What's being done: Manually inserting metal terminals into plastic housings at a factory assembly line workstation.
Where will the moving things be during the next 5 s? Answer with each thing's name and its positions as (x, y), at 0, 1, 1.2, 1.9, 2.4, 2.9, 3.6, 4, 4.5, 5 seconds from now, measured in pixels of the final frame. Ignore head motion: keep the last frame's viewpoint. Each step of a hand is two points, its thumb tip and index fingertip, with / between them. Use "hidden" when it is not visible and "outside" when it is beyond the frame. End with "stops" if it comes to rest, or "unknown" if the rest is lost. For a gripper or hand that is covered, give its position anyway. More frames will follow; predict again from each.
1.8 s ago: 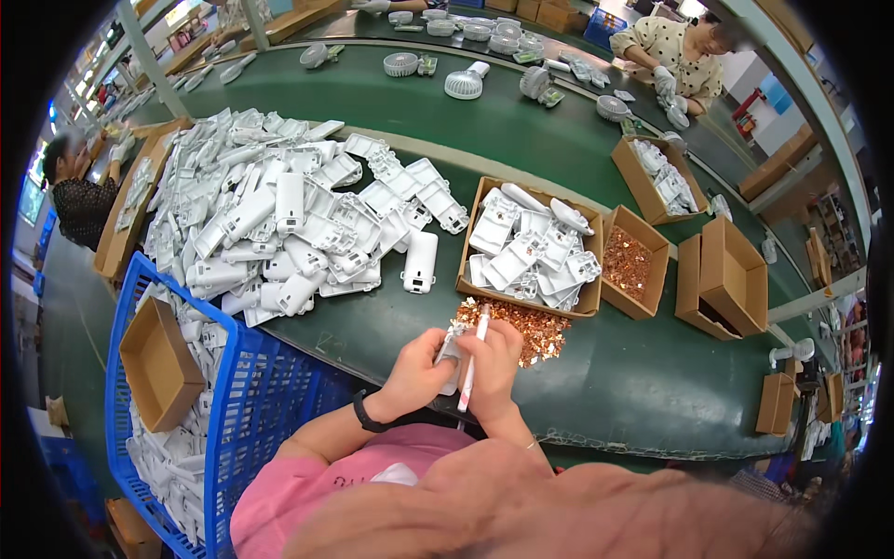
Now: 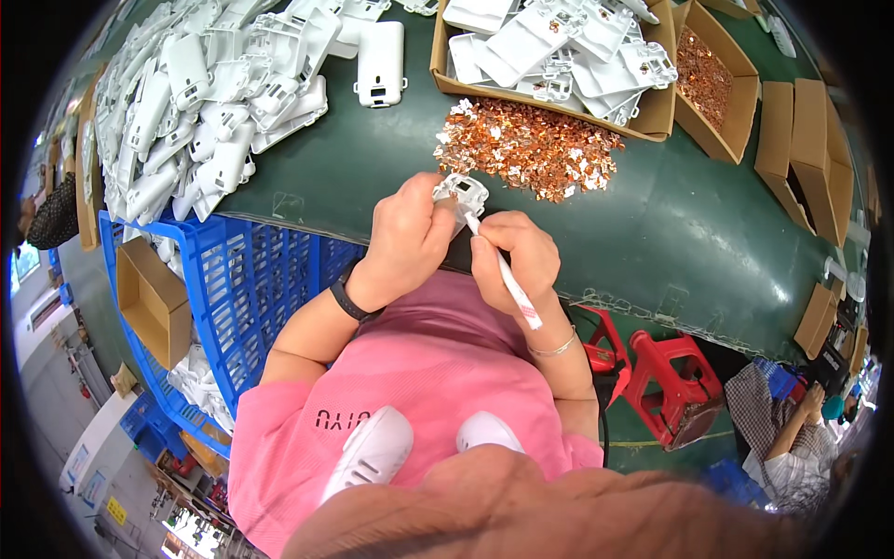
white pen-shaped tool: (503, 270) (534, 264) (537, 253) (481, 205) (465, 202) (482, 208) (506, 211) (504, 258) (492, 264) (499, 268)
white plastic housing: (458, 203) (511, 78) (526, 45) stops
white plastic housing: (380, 63) (380, 63) (380, 63) (386, 131) (371, 171) (391, 170) (459, 190) (455, 187) (446, 191) (449, 191)
left hand: (448, 202)/(444, 185) outside (397, 45)/(394, 9) (386, 165)/(375, 120) (360, 188)/(360, 170) (390, 172)/(389, 141) (444, 205)/(452, 185) (439, 194)/(436, 180) (427, 190)/(435, 179) (436, 196)/(446, 155)
right hand: (473, 232)/(485, 230) (508, 223)/(530, 219) (507, 217)/(538, 205) (466, 191)/(467, 175) (454, 192)/(447, 172) (460, 193)/(456, 184) (463, 190)/(478, 174) (465, 226)/(475, 206) (460, 227)/(467, 223) (465, 221)/(474, 216)

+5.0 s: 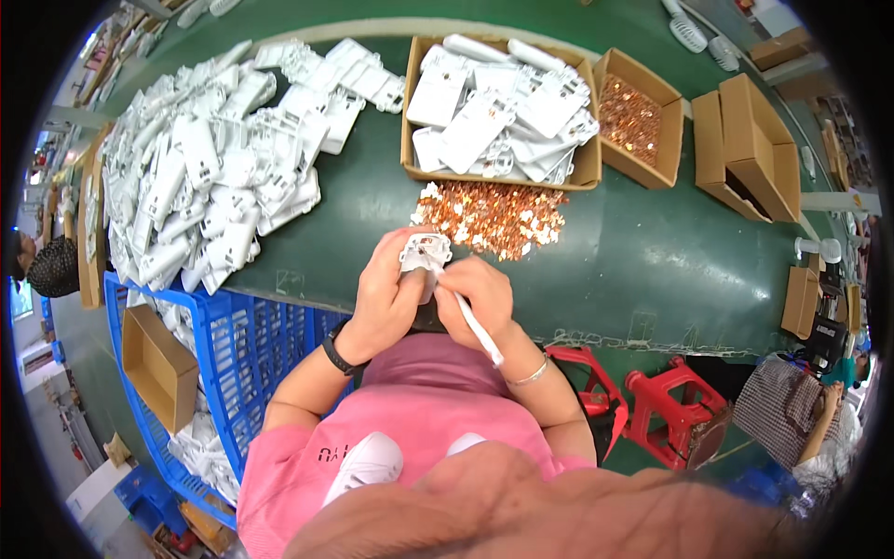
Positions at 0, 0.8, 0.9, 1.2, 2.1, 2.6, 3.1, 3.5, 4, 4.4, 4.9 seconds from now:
white pen-shaped tool: (472, 321) (480, 299) (483, 299) (483, 301) (458, 274) (452, 274) (468, 273) (506, 261) (510, 272) (516, 311) (499, 309)
white plastic housing: (425, 263) (465, 70) stops
white plastic housing: hidden hidden hidden hidden (367, 252) (378, 250) (442, 265) (463, 270) (470, 260) (461, 262) (461, 257)
white plastic housing: (374, 82) (374, 82) (381, 86) (368, 162) (366, 133) stops
left hand: (413, 268)/(419, 231) (365, 83)/(372, 43) (377, 105)/(389, 59) (360, 163)/(381, 145) (367, 265)/(370, 229) (374, 255)/(379, 229) (434, 275)/(441, 244) (450, 282)/(460, 252) (461, 271)/(454, 257) (449, 263)/(435, 260) (447, 265)/(438, 255)
right hand: (439, 285)/(445, 280) (453, 268)/(465, 257) (456, 268)/(466, 258) (456, 270)/(466, 261) (436, 266)/(438, 244) (442, 270)/(427, 253) (442, 252)/(445, 251) (469, 249)/(481, 225) (468, 260)/(479, 239) (490, 284)/(491, 266) (464, 275)/(471, 272)

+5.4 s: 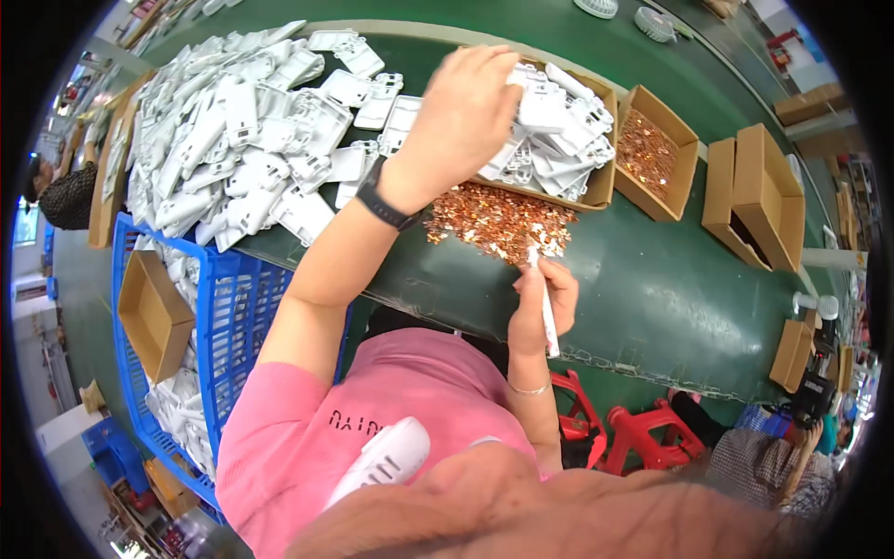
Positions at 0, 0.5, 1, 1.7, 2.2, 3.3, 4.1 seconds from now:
white pen-shaped tool: (545, 303) (502, 281) (457, 260) (489, 258) (500, 267) (498, 303) (526, 299)
white plastic housing: (401, 126) (402, 167) (390, 211) (411, 247) (458, 262) (471, 251) (513, 86)
left hand: (509, 94)/(507, 61) (412, 204)/(405, 194) (386, 215)/(400, 206) (410, 248)/(421, 219) (449, 271)/(462, 239) (458, 255)/(450, 246) (502, 101)/(499, 58)
right hand: (531, 270)/(541, 261) (474, 259)/(482, 245) (447, 253)/(441, 234) (467, 241)/(468, 232) (469, 244)/(485, 228) (470, 274)/(478, 266) (508, 261)/(519, 255)

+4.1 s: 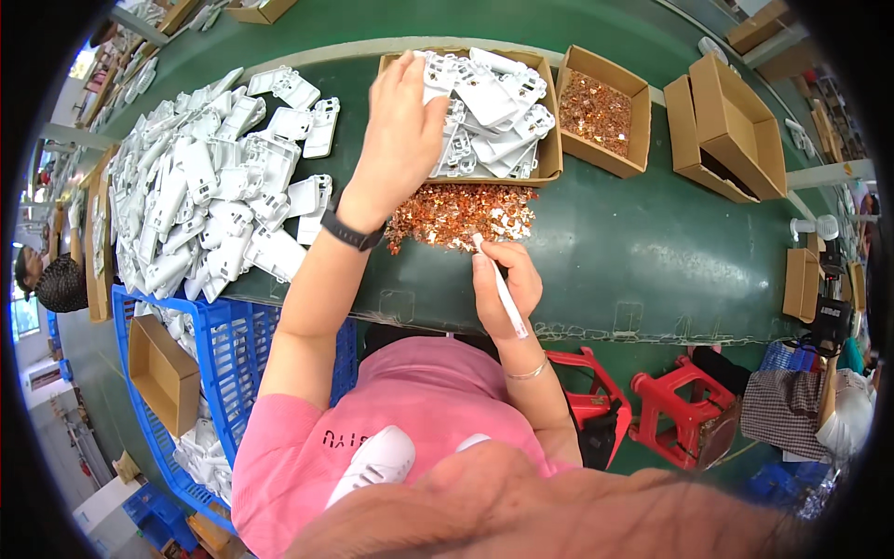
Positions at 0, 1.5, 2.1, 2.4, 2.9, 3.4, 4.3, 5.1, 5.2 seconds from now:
white pen-shaped tool: (501, 288) (422, 272) (447, 271) (436, 272) (437, 276) (464, 269) (455, 314) (540, 139) (535, 132)
white plastic housing: (313, 214) (357, 249) (347, 246) (366, 259) (403, 266) (426, 266) (434, 260) hidden hidden
left hand: (435, 99)/(422, 58) (374, 271)/(342, 244) (362, 253)/(350, 230) (366, 260)/(368, 238) (400, 273)/(408, 249) (419, 275)/(415, 264) (423, 268)/(412, 262) (437, 99)/(435, 53) (421, 102)/(404, 64)
right hand: (477, 254)/(486, 246) (413, 265)/(401, 250) (435, 265)/(431, 245) (430, 263)/(423, 247) (417, 263)/(409, 254) (428, 262)/(437, 247) (425, 285)/(431, 278) (541, 152)/(540, 155) (540, 152)/(537, 164)

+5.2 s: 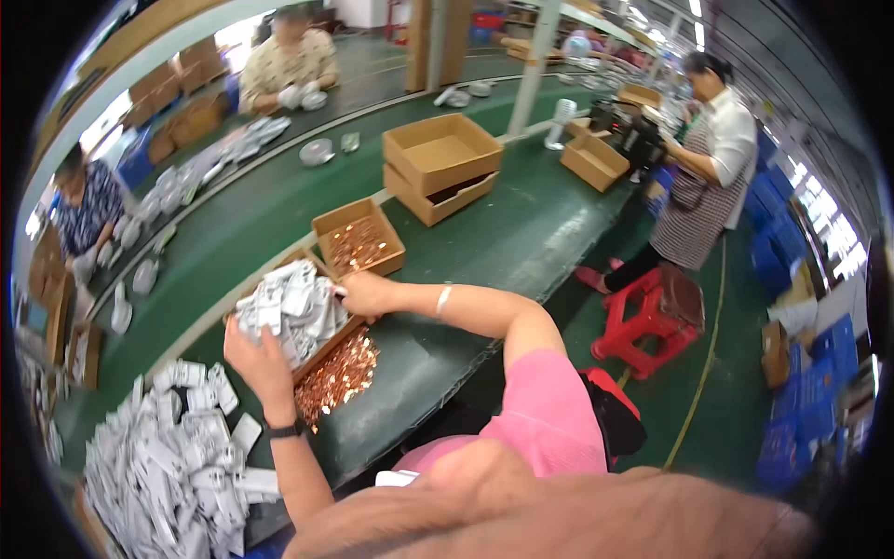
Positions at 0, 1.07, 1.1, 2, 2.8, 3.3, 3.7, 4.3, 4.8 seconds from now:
white pen-shaped tool: (339, 291) (628, 253) (625, 250) (485, 174) (483, 158) (482, 149) (469, 168) (512, 287) (490, 331)
cardboard tray full of white housings: (295, 313) (563, 233) (566, 228) (571, 172) stops
empty cardboard tray: outside outside outside outside outside outside hidden (214, 289) (284, 317)
empty cardboard tray: (441, 151) (441, 151) (441, 151) (441, 151) (417, 103) (455, 131) (439, 150) (450, 148) (450, 148)
left hand: (265, 327)/(240, 310) (299, 381)/(281, 358) (302, 377)/(284, 355) (321, 374)/(312, 358) (243, 511)/(232, 512) (181, 547)/(160, 545) unknown
right hand: (352, 300)/(358, 307) (607, 269)/(600, 271) (609, 264)/(602, 266) (489, 169)/(481, 150) (465, 121)/(461, 118) (481, 147)/(483, 144) (474, 166)/(471, 157) (497, 274)/(490, 268) (474, 315)/(466, 307)

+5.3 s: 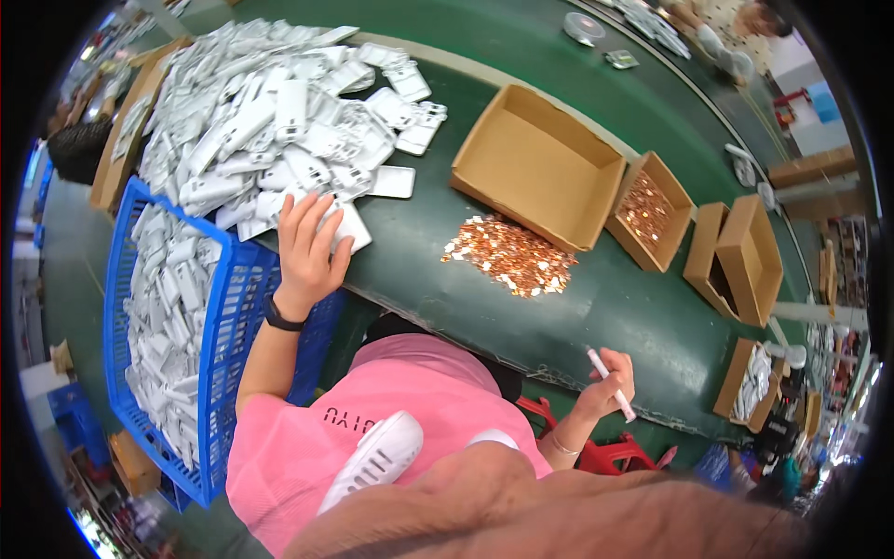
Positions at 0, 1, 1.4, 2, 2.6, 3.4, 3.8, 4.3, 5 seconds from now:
white pen-shaped tool: (610, 384) (540, 322) (530, 318) (544, 329) (531, 306) (504, 330) (501, 335) (514, 339) (542, 336)
white plastic housing: (348, 226) (413, 240) (439, 258) (475, 301) (486, 300) (475, 283) (473, 284) (499, 274) (541, 157)
left hand: (346, 230)/(341, 203) (424, 229)/(430, 209) (444, 245)/(454, 241) (481, 304)/(492, 279) (483, 308)/(498, 288) (469, 283)/(469, 268) (463, 283)/(469, 262) (487, 275)/(501, 242) (395, 186)/(392, 182)
right hand: (616, 364)/(605, 350) (520, 310)/(534, 299) (522, 302)/(531, 290) (515, 304)/(525, 307) (497, 294)/(520, 279) (482, 307)/(490, 297) (483, 309)/(491, 305) (500, 313)/(507, 308) (533, 317)/(542, 304)

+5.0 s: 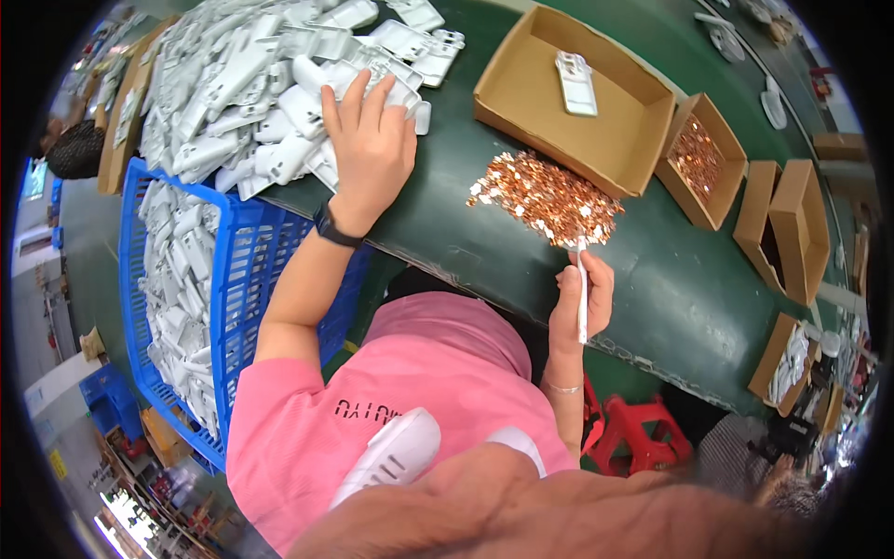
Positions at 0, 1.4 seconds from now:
white pen-shaped tool: (583, 291) (481, 225)
left hand: (403, 123)/(397, 118) (417, 196)/(418, 171)
right hand: (572, 268)/(582, 253) (481, 223)/(472, 205)

